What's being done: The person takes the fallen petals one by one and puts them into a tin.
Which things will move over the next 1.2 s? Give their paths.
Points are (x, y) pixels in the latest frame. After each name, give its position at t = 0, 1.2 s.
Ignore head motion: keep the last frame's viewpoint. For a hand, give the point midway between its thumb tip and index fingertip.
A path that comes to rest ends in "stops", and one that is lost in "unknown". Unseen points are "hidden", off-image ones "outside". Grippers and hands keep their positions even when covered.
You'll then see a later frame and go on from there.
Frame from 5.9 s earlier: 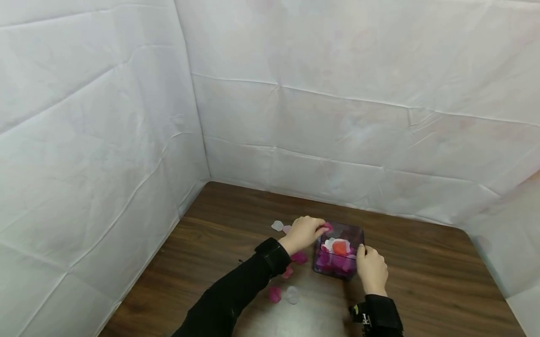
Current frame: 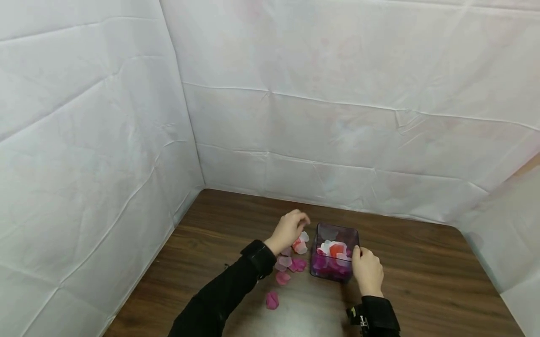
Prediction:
left hand: (308, 229) (300, 238)

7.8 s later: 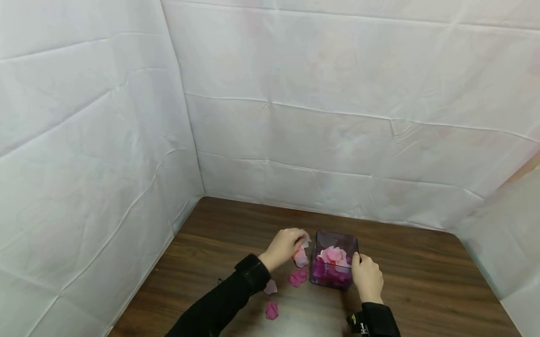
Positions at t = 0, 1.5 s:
left hand: (308, 243) (285, 280)

